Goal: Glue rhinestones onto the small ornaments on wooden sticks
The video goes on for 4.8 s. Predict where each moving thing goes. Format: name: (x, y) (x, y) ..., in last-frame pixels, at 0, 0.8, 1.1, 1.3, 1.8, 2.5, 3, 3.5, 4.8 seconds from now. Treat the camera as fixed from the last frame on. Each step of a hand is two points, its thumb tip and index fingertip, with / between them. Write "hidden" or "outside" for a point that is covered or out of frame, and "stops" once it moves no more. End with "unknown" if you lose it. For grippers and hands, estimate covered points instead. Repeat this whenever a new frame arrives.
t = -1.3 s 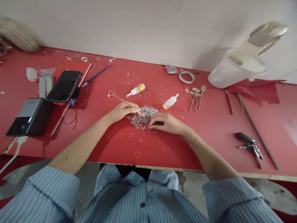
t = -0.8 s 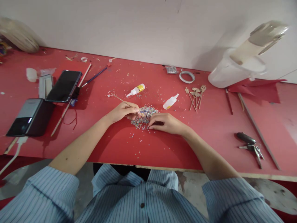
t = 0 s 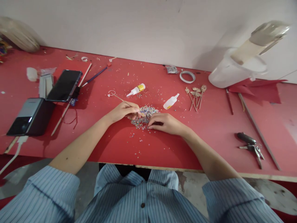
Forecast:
left hand: (140, 110)/(140, 118) (143, 107)/(144, 116) (146, 108)/(146, 117) (145, 108)/(146, 117) (146, 107)/(144, 117) stops
right hand: (150, 127)/(149, 129) (158, 111)/(158, 112) (159, 111)/(157, 111) (158, 112)/(156, 112) stops

